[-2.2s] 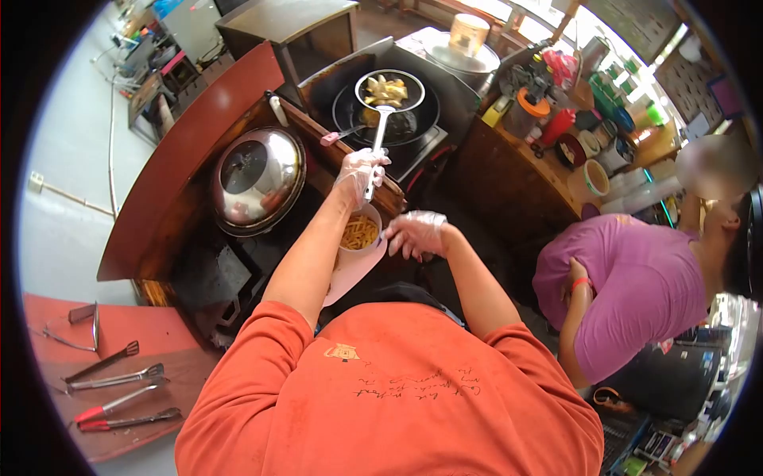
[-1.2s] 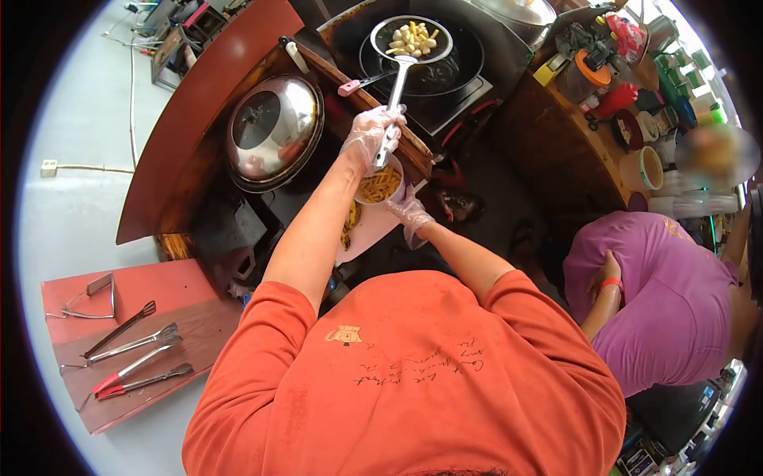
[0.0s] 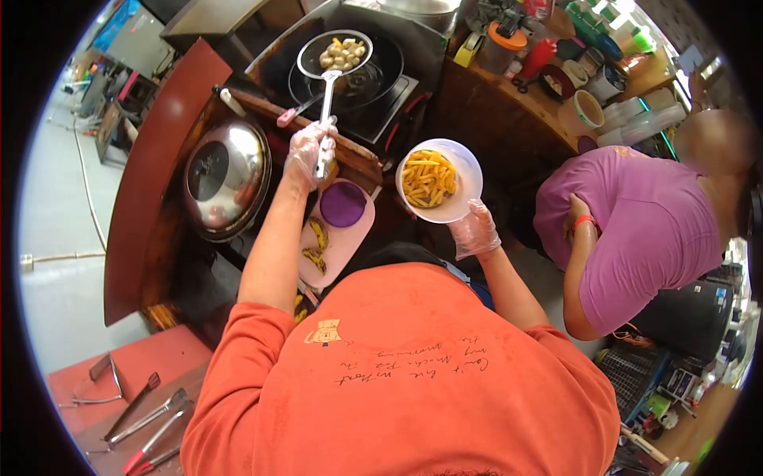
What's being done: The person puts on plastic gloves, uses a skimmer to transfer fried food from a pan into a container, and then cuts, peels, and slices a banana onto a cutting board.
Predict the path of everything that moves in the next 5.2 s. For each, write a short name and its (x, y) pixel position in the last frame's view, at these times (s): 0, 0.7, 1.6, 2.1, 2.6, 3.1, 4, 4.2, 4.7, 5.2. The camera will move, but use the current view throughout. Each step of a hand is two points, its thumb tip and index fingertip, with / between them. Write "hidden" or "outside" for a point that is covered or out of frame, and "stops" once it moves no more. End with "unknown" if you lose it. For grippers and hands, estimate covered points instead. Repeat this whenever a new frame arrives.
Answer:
metal mesh skimmer: (331, 74) (329, 67) (320, 53) (323, 55) (317, 53) (326, 56) (320, 17) (321, 17) (310, 19) (340, 57)
translucent round plastic container: (439, 181) (446, 100) (412, 42) (409, 36) (406, 35) (402, 33) (367, 35) (362, 39) (366, 36) (450, 35)
batch of fried food pieces: (342, 55) (341, 48) (326, 35) (326, 38) (318, 38) (328, 44) (327, 2) (334, 6) (364, 42) (436, 45)
left hand: (328, 123)/(337, 118) (328, 120)/(337, 114) (314, 108)/(322, 106) (322, 116)/(328, 114) (317, 114)/(323, 111) (323, 114)/(328, 113) (320, 84)/(324, 87) (318, 89)/(318, 95) (311, 89)/(315, 94) (333, 113)/(337, 112)
right hand: (471, 201)/(451, 175) (479, 110)/(461, 109) (427, 27)/(424, 38) (422, 21)/(420, 32) (417, 19)/(415, 32) (412, 15)/(412, 29) (368, 13)/(376, 22) (365, 14)/(365, 29) (377, 13)/(379, 28) (477, 55)/(458, 41)

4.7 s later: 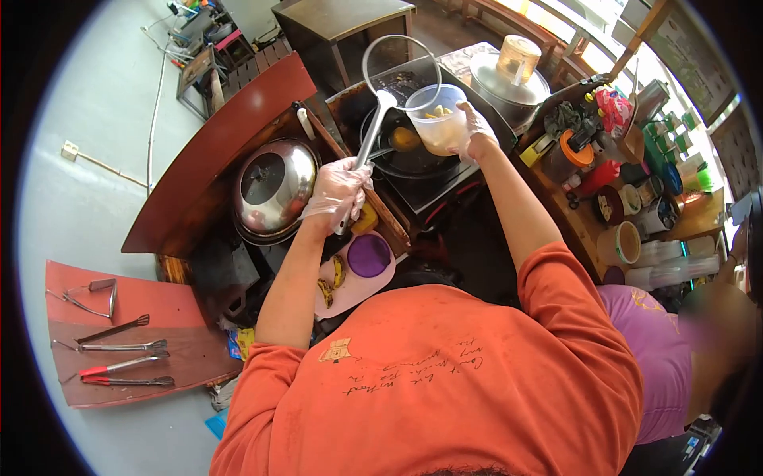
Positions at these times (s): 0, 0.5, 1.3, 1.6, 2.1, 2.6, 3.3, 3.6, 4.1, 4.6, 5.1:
metal mesh skimmer: (386, 98) (406, 139) (438, 157) (438, 157) (447, 151) (434, 152) (423, 153) (421, 153) (415, 156) stops
translucent round plastic container: (440, 119) (509, 149) (588, 228) (597, 226) (652, 247) (658, 250) (654, 240) (672, 248) (558, 201) (542, 205) (475, 229)
batch of fried food pieces: (439, 120) (499, 150) (584, 230) (591, 227) hidden hidden (629, 241) stops
left hand: (368, 165)/(371, 169) (383, 187)/(388, 186) (391, 195)/(387, 185) (380, 183)/(376, 163) (465, 188)/(467, 179) (451, 192)/(449, 186) (445, 197)/(446, 190) (462, 200)/(467, 191) (540, 195)/(521, 168) (531, 194)/(511, 167) (456, 209)/(468, 197)
right hand: (457, 99)/(457, 110) (531, 176)/(522, 151) (600, 240)/(591, 236) (604, 241)/(598, 235) (655, 247)/(660, 267) (653, 240)/(680, 262) (639, 241)/(667, 229) (669, 251)/(677, 263) (585, 228)/(566, 205) (588, 235)/(568, 210) (610, 283)/(605, 281)

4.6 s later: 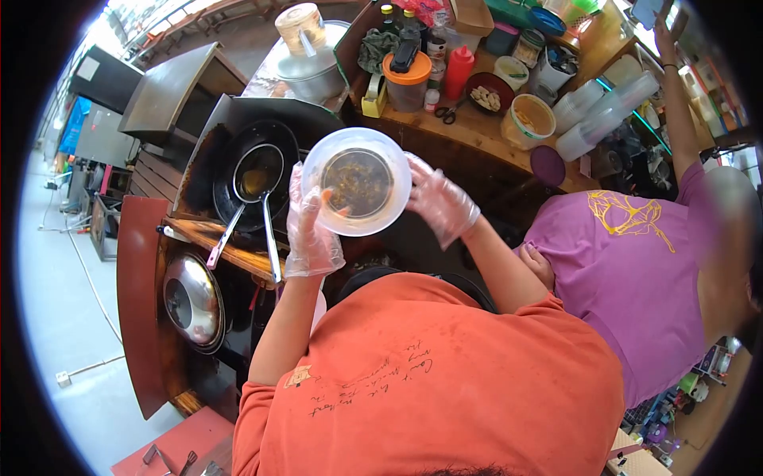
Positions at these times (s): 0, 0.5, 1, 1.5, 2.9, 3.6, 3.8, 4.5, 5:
translucent round plastic container: (356, 182) (302, 261) (289, 288) (261, 370) outside stops
large round purple lid: (547, 165) (547, 165) (546, 175) (396, 125) outside stops
left hand: (315, 197)/(304, 169) (256, 273)/(279, 237) (241, 311)/(259, 272) (233, 413)/(233, 380) outside outside outside outside (294, 397)/(292, 393)
right hand: (439, 169)/(409, 151) (544, 165)/(537, 165) (538, 170)/(536, 171) (408, 153)/(429, 149) outside outside (324, 474)/(322, 472) (311, 448)/(310, 435) (319, 373)/(319, 358)

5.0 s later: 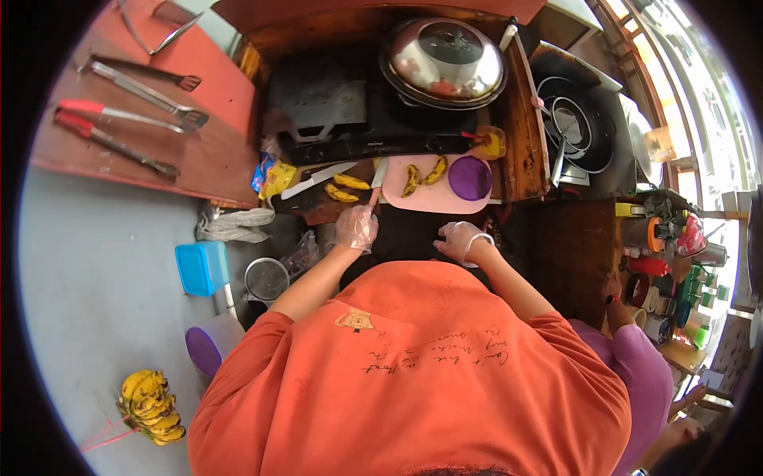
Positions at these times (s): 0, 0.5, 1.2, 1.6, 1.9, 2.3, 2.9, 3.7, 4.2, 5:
white-handled kitchen knife: (315, 181) (326, 174) (299, 195) (367, 206) (442, 146) (490, 155) (470, 168) (505, 141) (498, 147) (429, 106)
small ripe banana: (436, 171) (436, 171) (435, 174) (457, 182) (463, 186) (489, 201) (527, 181) (506, 181) (492, 195) (486, 159)
left hand: (374, 213)/(374, 207) (309, 184)/(312, 169) (296, 207)/(289, 203) (352, 216)/(358, 200) (445, 175)/(446, 170) (480, 190)/(473, 194) (487, 200)/(484, 209) (507, 143)/(503, 141) (487, 167)/(479, 162) (468, 141)/(468, 139)
right hand: (437, 240)/(444, 232) (474, 208)/(475, 205) (436, 160)/(442, 169) (452, 178)/(449, 176) (447, 194)/(454, 180) (465, 195)/(482, 189) (551, 163)/(526, 160) (512, 144)/(483, 170) (492, 164)/(476, 192) (478, 155)/(472, 167)

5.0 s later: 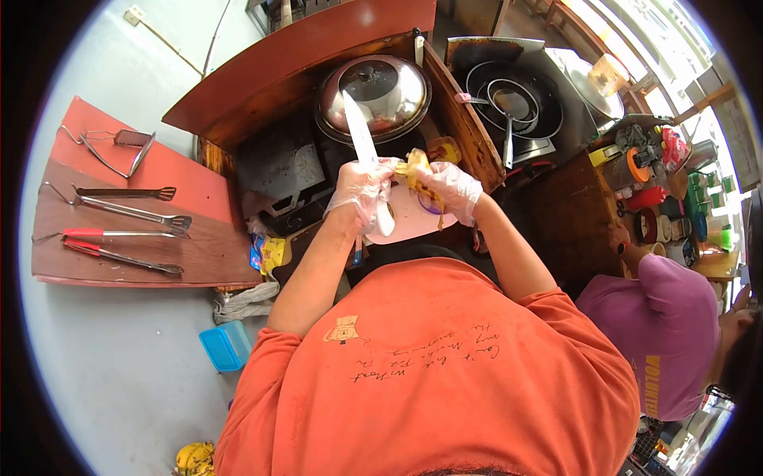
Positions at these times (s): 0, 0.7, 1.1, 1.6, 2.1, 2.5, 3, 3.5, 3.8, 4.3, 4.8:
white-handled kitchen knife: (364, 148) (334, 147) (396, 131) (400, 138) (386, 143) (365, 155) (347, 191) (409, 167) (414, 171) (422, 175) (406, 157)
small ripe banana: (420, 174) (425, 162) (413, 182) (421, 192) (419, 188) (402, 188) (431, 169) (419, 151) (417, 147) (419, 146) (428, 145)
left hand: (396, 166)/(398, 164) (373, 164)/(370, 172) (401, 157)/(391, 175) (406, 173)/(401, 182) (400, 177)/(402, 183) (390, 168)/(395, 169) (374, 202)/(374, 202) (411, 179)/(402, 166) (411, 182)/(398, 174) (410, 182)/(398, 175) (401, 168)/(391, 175)
right hand: (410, 174)/(412, 186) (429, 145)/(413, 155) (409, 192)/(410, 184) (419, 199)/(417, 195) (429, 183)/(407, 189) (401, 156)/(387, 169) (449, 135)/(430, 145) (424, 113)/(409, 132) (424, 110)/(407, 128) (434, 113)/(414, 130) (426, 131)/(410, 132)

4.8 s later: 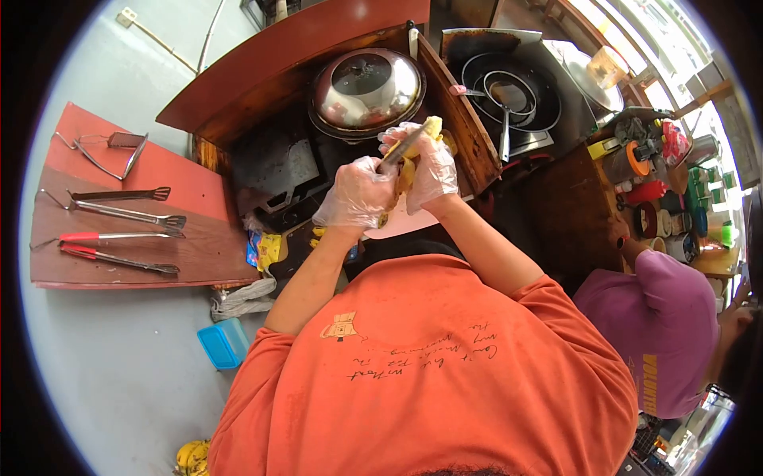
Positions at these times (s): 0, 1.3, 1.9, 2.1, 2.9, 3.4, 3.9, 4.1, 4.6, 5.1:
white-handled kitchen knife: (398, 151) (394, 153) (408, 159) (440, 148) (437, 175) (401, 162) (422, 148) (477, 185) (498, 196) (500, 162)
small ripe banana: (420, 139) (472, 185) (466, 176) (445, 174) (433, 182) (458, 185) (489, 169) (503, 160) (491, 163) (485, 188)
left hand: (393, 163)/(383, 170) (403, 168)/(394, 180) (417, 172)/(403, 166) (446, 168)/(440, 157) (431, 186)/(424, 179) (409, 186)/(406, 183) (422, 160)/(407, 149) (467, 191)/(461, 168) (480, 209)/(487, 180) (482, 176)/(488, 153)
right hand: (418, 124)/(402, 126) (483, 163)/(461, 175) (488, 143)/(454, 168) (444, 169)/(425, 171) (436, 167)/(420, 172) (470, 160)/(454, 170) (505, 139)/(489, 157) (515, 129)/(494, 138) (496, 133)/(462, 140) (493, 145)/(462, 150)

